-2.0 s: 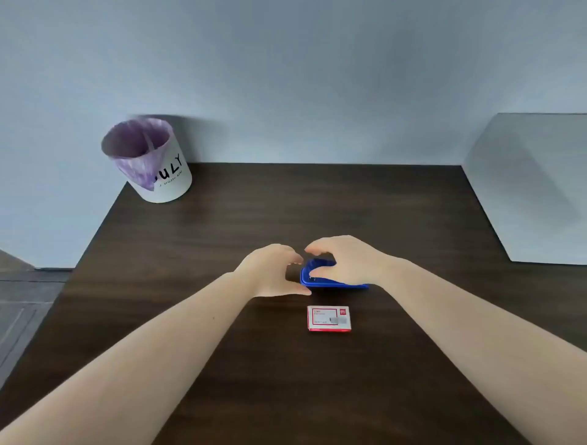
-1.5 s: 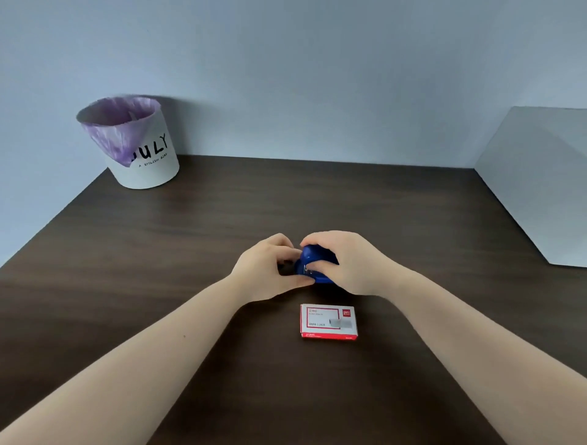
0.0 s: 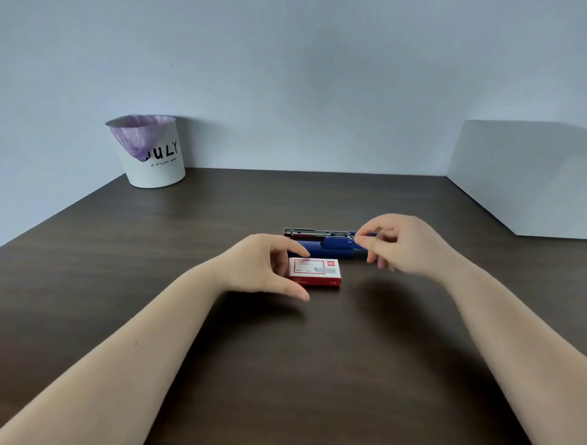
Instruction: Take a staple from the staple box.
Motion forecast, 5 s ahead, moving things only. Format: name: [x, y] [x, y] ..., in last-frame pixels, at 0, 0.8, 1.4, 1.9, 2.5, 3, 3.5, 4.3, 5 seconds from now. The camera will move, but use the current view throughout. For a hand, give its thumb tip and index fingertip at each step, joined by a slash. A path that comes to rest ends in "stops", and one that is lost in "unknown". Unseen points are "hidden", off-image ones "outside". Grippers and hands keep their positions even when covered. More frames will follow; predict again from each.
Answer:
red and white staple box: [314, 272] [322, 256] [311, 262] [312, 259] [311, 252] [310, 270] [310, 271] [315, 273] [317, 274]
strip of staples: hidden hidden hidden hidden [344, 270] [350, 277] [358, 253] [380, 224] [368, 214]
left hand: [308, 294]/[311, 255] [310, 267]/[311, 242] [296, 276]/[302, 246] [298, 268]/[301, 242] [295, 259]/[298, 234] [296, 277]/[298, 253] [298, 285]/[296, 258] [304, 291]/[307, 260] [306, 290]/[310, 260]
right hand: [358, 238]/[355, 241] [336, 267]/[331, 246] [344, 281]/[339, 252] [342, 279]/[339, 252] [346, 252]/[345, 251] [343, 271]/[345, 274] [357, 243]/[355, 249] [380, 230]/[373, 222] [370, 216]/[368, 208]

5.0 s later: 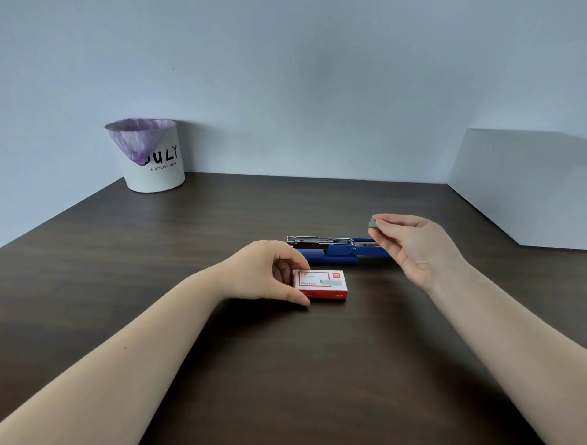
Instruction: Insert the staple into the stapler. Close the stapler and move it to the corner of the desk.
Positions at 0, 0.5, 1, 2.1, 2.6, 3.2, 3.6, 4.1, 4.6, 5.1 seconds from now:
blue stapler: [332, 250] [332, 250] [319, 251] [314, 251] [319, 250] [329, 250] [329, 247] [312, 245] [317, 246] [371, 226]
strip of staples: [372, 223] [325, 233] [321, 238] hidden hidden hidden hidden hidden hidden hidden
left hand: [310, 302]/[313, 270] [296, 234]/[297, 237] [291, 249]/[292, 238] [291, 250]/[293, 242] [292, 253]/[294, 242] [290, 253]/[291, 241] [289, 254]/[288, 241] [290, 253]/[291, 245] [269, 231]/[276, 229] [324, 209]/[316, 220]
right hand: [375, 225]/[373, 217] [327, 232]/[324, 222] [322, 236]/[319, 229] [320, 235]/[325, 240] [324, 230]/[324, 228] [381, 249]/[378, 235] [325, 215]/[312, 190] [309, 245]/[299, 225] [328, 242]/[324, 223] [376, 230]/[378, 229]

